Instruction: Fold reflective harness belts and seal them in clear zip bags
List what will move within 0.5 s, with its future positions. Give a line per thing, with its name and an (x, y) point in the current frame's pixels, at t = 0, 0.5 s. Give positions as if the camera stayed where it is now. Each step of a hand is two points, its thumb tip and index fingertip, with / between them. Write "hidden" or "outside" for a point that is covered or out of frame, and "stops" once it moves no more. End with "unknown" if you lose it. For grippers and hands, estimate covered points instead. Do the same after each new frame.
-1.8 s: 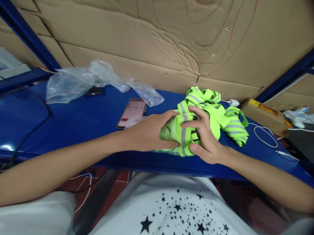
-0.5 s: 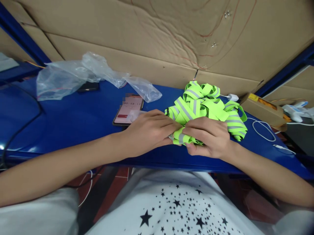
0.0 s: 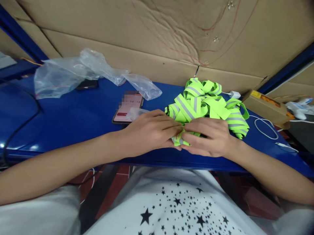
left hand: (181, 147)/(182, 132) (192, 147)/(178, 136)
right hand: (182, 146)/(183, 139) (184, 152)/(184, 136)

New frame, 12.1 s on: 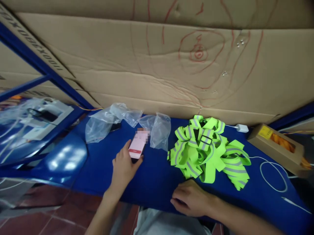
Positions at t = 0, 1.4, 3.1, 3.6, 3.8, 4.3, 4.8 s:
neon green reflective harness belt: (199, 149) (217, 150) (196, 145) stops
clear zip bag: (161, 131) (160, 117) (157, 115) (126, 92) (117, 96) (134, 111) (132, 111)
clear zip bag: (147, 122) (147, 122) (163, 135) (148, 99) (135, 106) (140, 118) (141, 119)
smartphone with lit screen: (138, 144) (147, 148) stops
left hand: (141, 155)/(130, 142) (154, 118)/(156, 106) (156, 119)/(153, 102) (129, 100)/(111, 90) (121, 101)/(101, 90) (132, 114)/(131, 104) (133, 108)/(131, 98)
right hand: (173, 203)/(178, 205) (247, 115)/(247, 109) unknown

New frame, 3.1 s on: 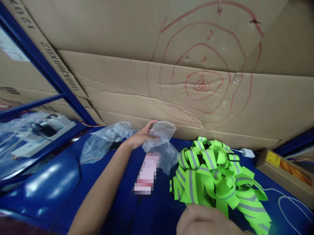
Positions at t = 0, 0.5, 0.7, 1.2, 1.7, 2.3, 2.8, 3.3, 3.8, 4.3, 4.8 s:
neon green reflective harness belt: (209, 173) (209, 173) (209, 173) (209, 173) (209, 173) (203, 177) stops
clear zip bag: (161, 135) (134, 112) (125, 115) (137, 130) (136, 130) (134, 130) stops
clear zip bag: (166, 157) (153, 119) (140, 126) (143, 137) (145, 139) stops
black smartphone: (116, 146) (116, 146) (116, 146) (116, 146) (116, 146) (116, 146) (116, 146) (114, 148) (119, 162) (119, 157) (120, 155)
left hand: (160, 139)/(158, 121) (136, 119)/(120, 110) (128, 120)/(111, 109) (135, 132)/(135, 123) (138, 127)/(137, 118) (188, 185)/(197, 166) (157, 149)/(155, 150) (126, 150)/(119, 145) (126, 175)/(120, 174) (126, 159)/(113, 156) (128, 155)/(111, 154)

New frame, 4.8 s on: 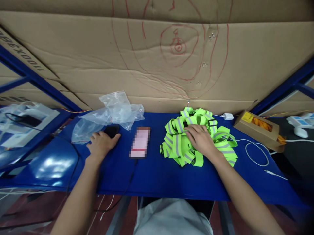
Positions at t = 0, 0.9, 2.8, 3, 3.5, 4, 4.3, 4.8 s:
neon green reflective harness belt: (185, 136) (187, 137) (191, 134) (195, 138) (193, 129) (194, 115) (197, 127) (195, 134)
black smartphone: (111, 133) (107, 139) stops
left hand: (120, 132)/(103, 133) (182, 145)/(182, 122) (194, 172)/(196, 166) (189, 144)/(187, 144) (179, 123)/(178, 120) (163, 109)/(165, 108) (178, 126)/(183, 123) (172, 129)/(177, 125)
right hand: (187, 132)/(184, 130) (186, 132)/(184, 130) (195, 128)/(193, 120) (194, 133)/(192, 121) (201, 105)/(197, 103) (246, 88)/(246, 77) (214, 107)/(214, 95) (218, 105)/(216, 104)

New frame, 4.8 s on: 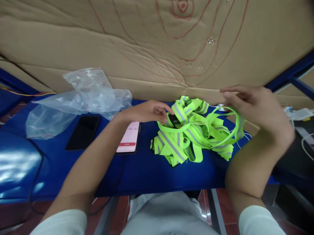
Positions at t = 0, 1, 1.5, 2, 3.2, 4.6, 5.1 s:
neon green reflective harness belt: (196, 127) (188, 126) (188, 117) (182, 126) (186, 137) hidden hidden
left hand: (169, 121)/(174, 116) (167, 109)/(170, 107) (168, 104)/(162, 97) (178, 110)/(182, 95) outside unknown
right hand: (225, 94)/(220, 93) (198, 124)/(191, 118) (206, 98)/(198, 79) (195, 105)/(181, 89) (298, 97)/(307, 82) unknown

